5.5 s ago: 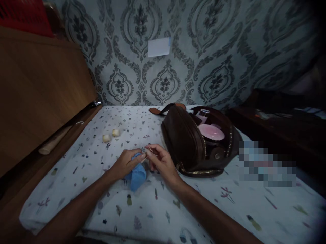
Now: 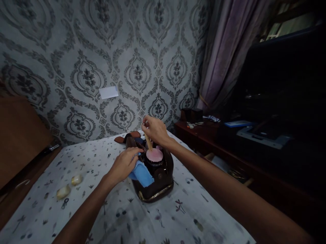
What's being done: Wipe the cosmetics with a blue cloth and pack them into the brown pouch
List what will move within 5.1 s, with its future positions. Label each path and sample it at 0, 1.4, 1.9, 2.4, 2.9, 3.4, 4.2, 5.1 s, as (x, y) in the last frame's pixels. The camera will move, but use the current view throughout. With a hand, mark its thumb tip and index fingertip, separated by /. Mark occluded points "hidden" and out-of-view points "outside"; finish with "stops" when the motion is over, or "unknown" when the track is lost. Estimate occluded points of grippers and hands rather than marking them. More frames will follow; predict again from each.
blue cloth: (142, 174) (137, 175) (99, 201) (98, 206) (73, 197) (80, 195) hidden hidden
left hand: (137, 155)/(145, 152) (128, 156)/(136, 153) (97, 183)/(101, 180) (92, 194)/(99, 188) (59, 189)/(66, 179) (72, 183)/(79, 175) (94, 196)/(103, 182) unknown
right hand: (144, 125)/(142, 124) (146, 144)/(148, 144) (149, 152)/(148, 157) (99, 205)/(102, 214) (97, 196)/(98, 203) (99, 198)/(98, 205) (98, 196)/(97, 196) (119, 192)/(114, 194)

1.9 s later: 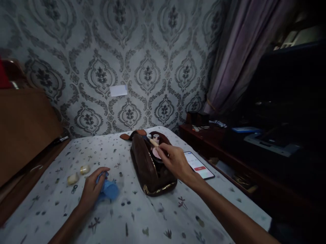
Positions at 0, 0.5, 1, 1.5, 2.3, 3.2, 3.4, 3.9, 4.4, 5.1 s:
blue cloth: (108, 189) (106, 194) (84, 183) (89, 183) hidden hidden (99, 190) (99, 191) (97, 184) (94, 187)
small yellow and white jar: (85, 169) (85, 169) (85, 169) hidden hidden hidden (105, 183) (105, 184) (107, 183) (108, 185)
left hand: (107, 172)/(110, 170) (100, 182)/(106, 178) (72, 175)/(78, 166) (83, 171)/(88, 165) (102, 185)/(110, 174) unknown
right hand: (158, 147)/(157, 153) (109, 192)/(110, 200) (105, 185)/(106, 191) (107, 187)/(106, 193) (106, 185)/(105, 185) (131, 180)/(125, 182) (166, 169)/(160, 168) (179, 187)/(171, 180) (123, 194)/(114, 186) (105, 191)/(105, 181)

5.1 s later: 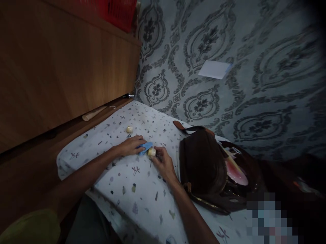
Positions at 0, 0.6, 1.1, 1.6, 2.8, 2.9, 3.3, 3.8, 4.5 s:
blue cloth: (146, 147) (146, 138) (142, 155) (140, 155) (147, 153) (147, 152) (149, 156) stops
small yellow and white jar: (152, 152) (156, 151) (154, 155) (163, 149) (151, 155) (151, 155) (156, 154) stops
left hand: (145, 149)/(147, 147) (146, 135)/(144, 140) (150, 138)/(149, 143) (148, 148)/(143, 147) (151, 142)/(146, 148) (150, 140)/(146, 146) (155, 156)/(158, 145) (156, 156)/(155, 148) (156, 157)/(156, 149)
right hand: (152, 156)/(154, 149) (156, 153)/(157, 148) (159, 154)/(155, 151) (168, 149)/(165, 148) (150, 158)/(153, 154) (152, 157)/(154, 153) (161, 152)/(158, 153) (160, 152)/(158, 150) (160, 151)/(157, 147)

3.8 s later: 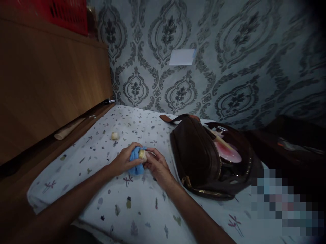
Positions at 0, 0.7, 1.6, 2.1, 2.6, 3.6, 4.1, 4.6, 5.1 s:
blue cloth: (136, 161) (136, 159) (135, 164) (134, 162) (133, 163) (138, 159) (138, 157) (197, 180) (200, 178)
small yellow and white jar: (143, 155) (143, 156) (145, 157) (143, 155) (143, 156) (143, 156) (145, 151) (238, 147) (257, 177)
left hand: (144, 158)/(142, 149) (144, 159)/(144, 150) (145, 161)/(148, 150) (143, 158)/(144, 151) (143, 159)/(143, 152) (144, 160)/(145, 148) (143, 153)/(142, 145) (202, 174)/(203, 176) (191, 181)/(217, 185)
right hand: (146, 152)/(145, 150) (147, 152)/(145, 148) (148, 151)/(145, 149) (145, 154)/(144, 149) (148, 151)/(143, 150) (145, 156)/(145, 154) (147, 155)/(149, 151) (237, 158)/(241, 143) (265, 185)/(257, 170)

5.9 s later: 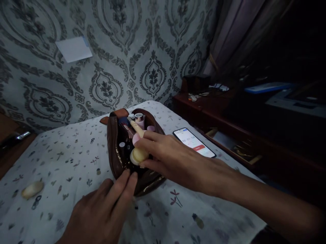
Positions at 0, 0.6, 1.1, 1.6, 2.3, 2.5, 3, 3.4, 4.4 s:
blue cloth: hidden hidden hidden hidden hidden hidden (79, 201) (76, 216) (79, 216)
small yellow and white jar: (139, 155) (138, 152) (137, 154) (131, 157) (132, 166) stops
left hand: (115, 200)/(137, 181) (124, 188)/(134, 175) (126, 196)/(137, 181) (124, 196)/(136, 189) (130, 196)/(138, 189) (131, 198)/(141, 183) (85, 189)/(87, 176) (79, 203)/(83, 194) (84, 201)/(87, 194)
right hand: (142, 160)/(136, 156) (142, 155)/(142, 154) (139, 158)/(139, 154) (136, 161)/(136, 161) (140, 157)/(141, 164) (150, 155)/(151, 164) (157, 172)/(152, 174) (137, 171)/(134, 173) (134, 164)/(132, 166)

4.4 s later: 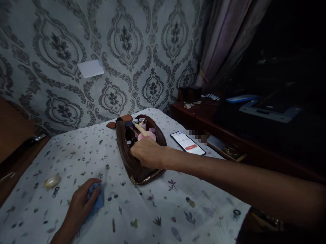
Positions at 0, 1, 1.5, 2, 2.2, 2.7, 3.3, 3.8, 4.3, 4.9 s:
blue cloth: (96, 199) (95, 199) (96, 199) (96, 199) (95, 200) (96, 198) (96, 199) (69, 190) (61, 184) (79, 199)
left hand: (100, 187)/(101, 183) (101, 186)/(100, 183) (100, 186)/(100, 183) (100, 185)/(100, 183) (100, 185)/(100, 183) (99, 187)/(99, 183) (101, 184)/(100, 182) (67, 179)/(72, 175) (63, 174)/(67, 173) (78, 177)/(77, 188)

